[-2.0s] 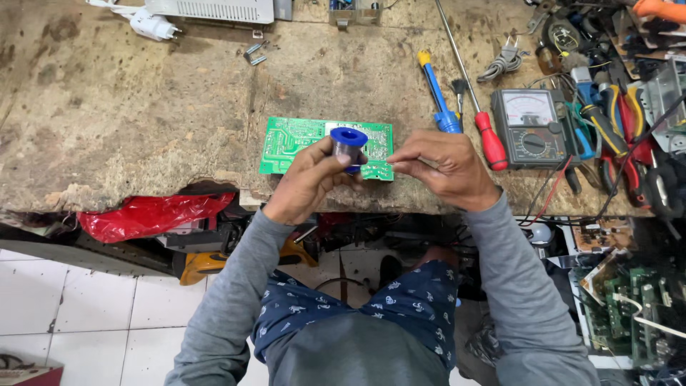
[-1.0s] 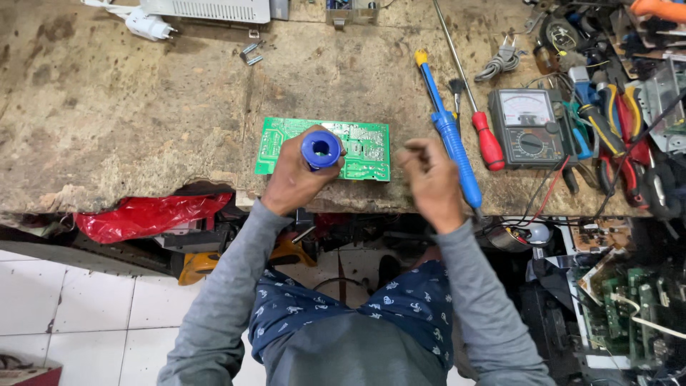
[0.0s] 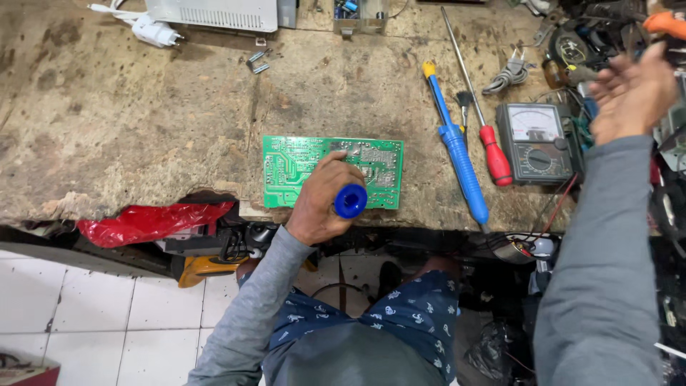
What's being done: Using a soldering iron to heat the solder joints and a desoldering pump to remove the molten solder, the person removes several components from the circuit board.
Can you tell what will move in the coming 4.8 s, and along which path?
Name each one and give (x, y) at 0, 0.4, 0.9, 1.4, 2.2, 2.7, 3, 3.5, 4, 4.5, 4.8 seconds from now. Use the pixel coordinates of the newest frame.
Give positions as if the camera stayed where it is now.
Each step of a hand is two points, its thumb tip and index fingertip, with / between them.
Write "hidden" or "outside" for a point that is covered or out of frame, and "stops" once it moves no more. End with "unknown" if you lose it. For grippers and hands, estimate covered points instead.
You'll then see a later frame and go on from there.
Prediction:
orange-handled soldering iron: (657, 23) (657, 20) (519, 225) (454, 232) (446, 229) (447, 228) (447, 228) (453, 228) stops
left hand: (357, 201)/(361, 191) (358, 200)/(362, 192) (352, 201)/(360, 194) (365, 203)/(361, 191) (366, 200)/(360, 193) (364, 200)/(360, 193) (363, 200)/(361, 192) (377, 213)/(363, 189) (376, 214)/(361, 189) (375, 203)/(363, 187) (372, 194)/(366, 185)
right hand: (658, 44)/(638, 54) (665, 33)/(652, 22) (565, 266)/(517, 241) (474, 253)/(473, 237) (468, 247)/(465, 233) (466, 246)/(466, 230) (467, 245)/(466, 230) (478, 243)/(476, 229) (472, 239)/(470, 225) (474, 238)/(471, 223) (477, 236)/(473, 222)

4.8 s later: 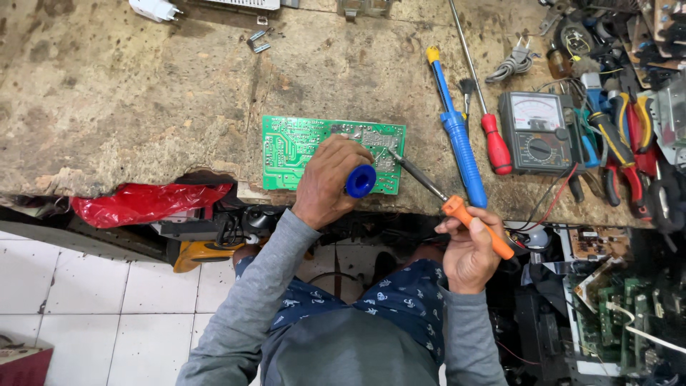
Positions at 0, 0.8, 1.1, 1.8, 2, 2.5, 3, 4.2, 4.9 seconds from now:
blue spool of solder wire: (359, 181) (361, 180) (362, 180) (364, 176) (365, 175) (366, 167) (365, 153) (342, 73) (336, 81)
orange-handled soldering iron: (453, 207) (450, 204) (450, 203) (452, 201) (450, 199) (449, 192) (450, 181) (484, 137) (585, 206)
blue desoldering pump with yellow cap: (453, 127) (453, 127) (453, 127) (453, 127) (453, 127) (453, 127) (453, 127) (460, 122) (375, 265)
left hand: (375, 177)/(369, 168) (378, 177)/(372, 168) (378, 176)/(371, 167) (377, 172)/(374, 163) (378, 170)/(375, 161) (375, 167)/(375, 155) (368, 162)/(370, 142) (343, 73)/(340, 33) (371, 278)/(390, 244)
right hand: (477, 223)/(474, 209) (472, 222)/(469, 207) (471, 220)/(468, 207) (474, 216)/(471, 203) (471, 215)/(468, 202) (469, 206)/(467, 194) (472, 190)/(467, 179) (466, 177)/(468, 148) (595, 298)/(574, 241)

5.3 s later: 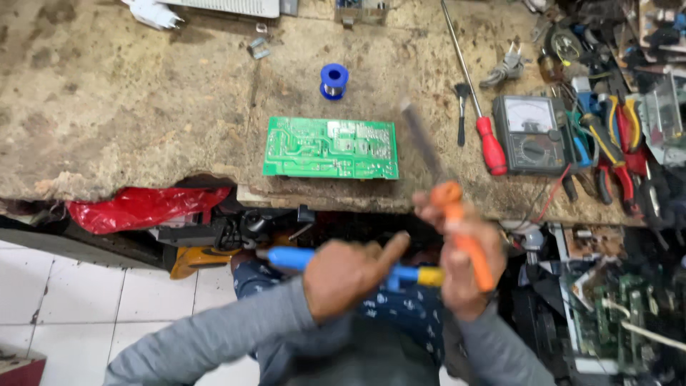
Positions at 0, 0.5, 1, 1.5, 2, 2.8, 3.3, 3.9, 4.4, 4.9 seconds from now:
green circuit board: (330, 148) (332, 145) (329, 140) (329, 135) stops
orange-handled soldering iron: (447, 197) (485, 212) (429, 216) (431, 198) (434, 189) (436, 184) (440, 183) (439, 183) (454, 187) (600, 200)
blue desoldering pump with yellow cap: (359, 270) (256, 138) (253, 144) (254, 134) (256, 131) (232, 96) (340, 61) (350, 59) (363, 59) (389, 209)
left hand: (382, 266)/(403, 237) (287, 151)/(262, 145) (280, 147)/(255, 142) (282, 142)/(257, 134) (283, 141)/(259, 132) (267, 86)/(243, 75) (339, 53)/(346, 31) (357, 50)/(358, 31) (376, 53)/(373, 38) (399, 236)/(398, 196)
right hand: (459, 256)/(450, 226) (498, 248)/(492, 232) (449, 245)/(439, 225) (449, 217)/(441, 205) (454, 206)/(444, 195) (458, 194)/(446, 190) (461, 193)/(450, 189) (461, 194)/(448, 190) (475, 203)/(464, 194) (648, 259)/(612, 213)

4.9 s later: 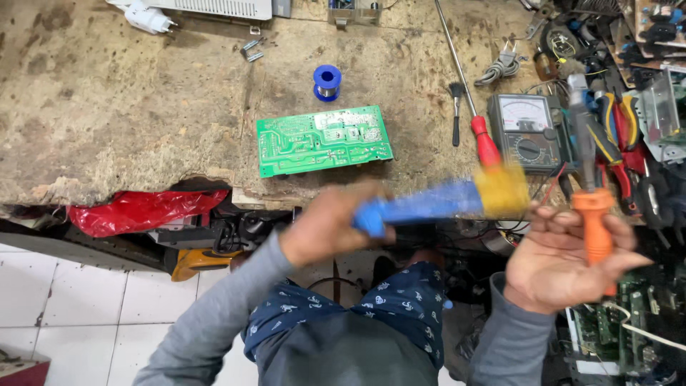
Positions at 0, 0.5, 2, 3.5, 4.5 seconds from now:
orange-handled soldering iron: (592, 204) (456, 204) (437, 193) stops
blue desoldering pump with yellow cap: (381, 216) (362, 266) (315, 162) (333, 54) (370, 58)
left hand: (392, 241)/(391, 202) (400, 262)/(417, 231) (326, 173)/(319, 141) (331, 35)/(341, 26) (392, 47)/(383, 52)
right hand: (640, 263)/(604, 216) (483, 257)/(467, 227) (464, 205)/(450, 192) (460, 198)/(445, 192) (461, 198)/(446, 193)

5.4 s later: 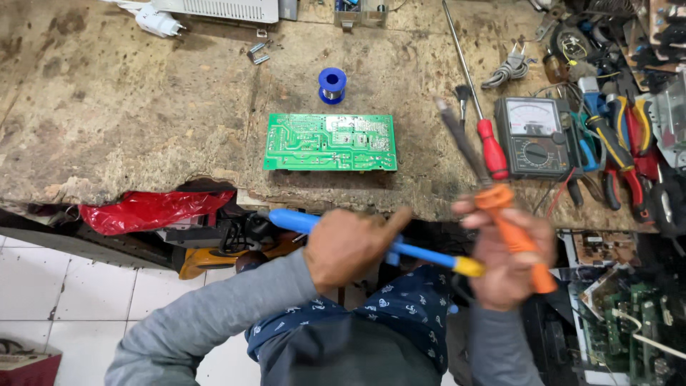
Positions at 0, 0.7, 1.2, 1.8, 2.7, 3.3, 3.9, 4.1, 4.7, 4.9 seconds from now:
green circuit board: (330, 143) (330, 143) (331, 124) (330, 126) (328, 141) (332, 143) (328, 138) (330, 135) (327, 130) (327, 130)
orange-handled soldering iron: (494, 199) (446, 165) (442, 121) (443, 117) (450, 164) (439, 200) (428, 189) (429, 183) (435, 173) (436, 174)
blue desoldering pump with yellow cap: (370, 240) (282, 161) (281, 141) (273, 149) (254, 153) (254, 154) (255, 144) (250, 132) (334, 39) (336, 39)
left hand: (387, 240)/(406, 210) (300, 187)/(288, 140) (304, 159)/(281, 138) (297, 158)/(279, 137) (290, 157)/(267, 112) (290, 159)/(265, 113) (297, 153)/(280, 111) (280, 145)/(265, 112) (338, 17)/(342, 9) (342, 20)/(344, 9)
right hand: (532, 260)/(510, 216) (437, 192)/(450, 167) (429, 157)/(447, 124) (420, 144)/(445, 118) (452, 185)/(451, 171) (463, 213)/(454, 199) (448, 203)/(442, 190) (449, 195)/(442, 184) (457, 181)/(446, 175) (458, 182)/(447, 176)

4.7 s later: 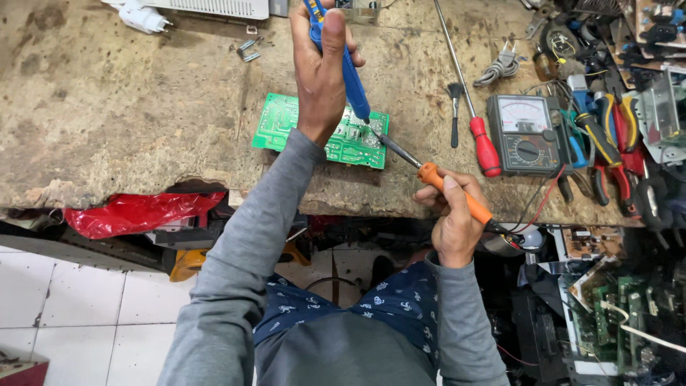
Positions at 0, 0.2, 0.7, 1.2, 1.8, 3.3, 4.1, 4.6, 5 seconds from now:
orange-handled soldering iron: (429, 173) (430, 174) (431, 173) (488, 185) (544, 175) (415, 190) (421, 183) (422, 182) (426, 186)
blue desoldering pump with yellow cap: (327, 38) (329, 38) (343, 38) (288, 33) (377, 225) (311, 193) (345, 27) (361, 28) (370, 32)
left hand: (331, 16)/(335, 7) (335, 18)/(336, 7) (356, 21)/(351, 15) (276, 20)/(293, 2) (375, 220)/(388, 203) (332, 193)/(313, 158) (353, 4)/outside (374, 5)/(375, 5) (390, 17)/(380, 18)
right hand: (451, 180)/(440, 174) (452, 181)/(441, 175) (452, 182)/(442, 177) (513, 209)/(500, 190) (591, 252)/(564, 191) (430, 208)/(421, 197) (437, 197)/(426, 189) (438, 196)/(426, 189) (442, 201)/(430, 192)

